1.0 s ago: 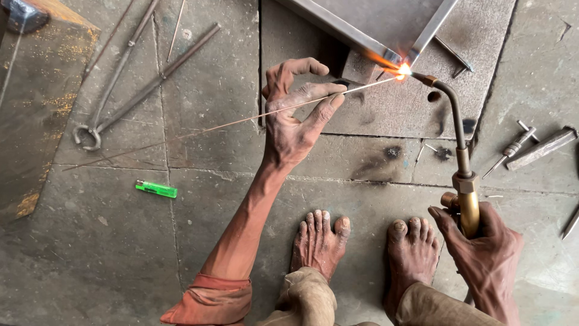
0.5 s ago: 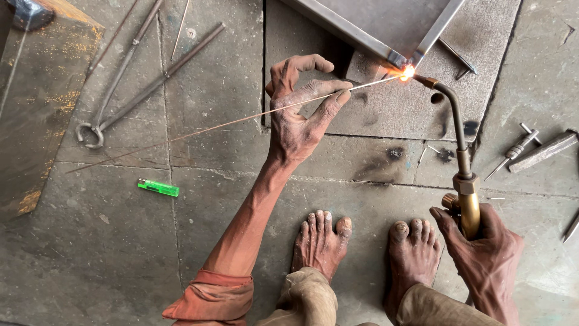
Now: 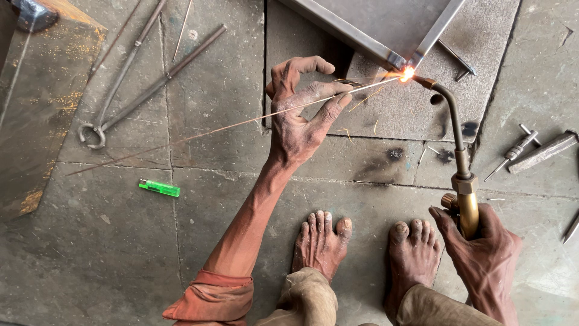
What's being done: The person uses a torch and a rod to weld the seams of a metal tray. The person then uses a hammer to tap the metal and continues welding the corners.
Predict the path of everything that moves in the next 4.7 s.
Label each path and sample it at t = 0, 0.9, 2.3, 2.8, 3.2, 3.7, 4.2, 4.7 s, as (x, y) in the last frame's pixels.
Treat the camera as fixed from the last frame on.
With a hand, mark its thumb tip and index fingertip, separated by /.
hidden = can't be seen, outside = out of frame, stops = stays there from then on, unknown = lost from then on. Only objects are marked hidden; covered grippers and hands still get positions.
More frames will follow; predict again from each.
long thin filler rod: (235, 124) (235, 126) (235, 130) (236, 123) (234, 124) (230, 123) (211, 108) (204, 113)
left hand: (353, 104)/(348, 89) (350, 103)/(347, 90) (352, 102)/(347, 88) (342, 96)/(339, 82) (335, 94)/(334, 82) (333, 92)/(330, 81) (256, 79)/(264, 66) (250, 79)/(257, 65)
right hand: (437, 217)/(460, 207) (436, 216)/(457, 205) (432, 216)/(454, 207) (432, 213)/(454, 204) (431, 213)/(452, 203) (440, 211)/(464, 204) (450, 212)/(464, 205) (447, 211)/(460, 204)

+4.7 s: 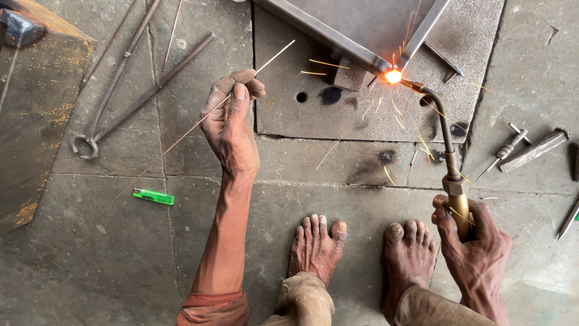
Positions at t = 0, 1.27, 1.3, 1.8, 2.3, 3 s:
long thin filler rod: (197, 124) (195, 129) (195, 129) (187, 141) (176, 155) (170, 162)
left hand: (241, 90)/(248, 76) (228, 89)/(250, 75) (228, 89)/(250, 75) (223, 89)/(246, 70) stops

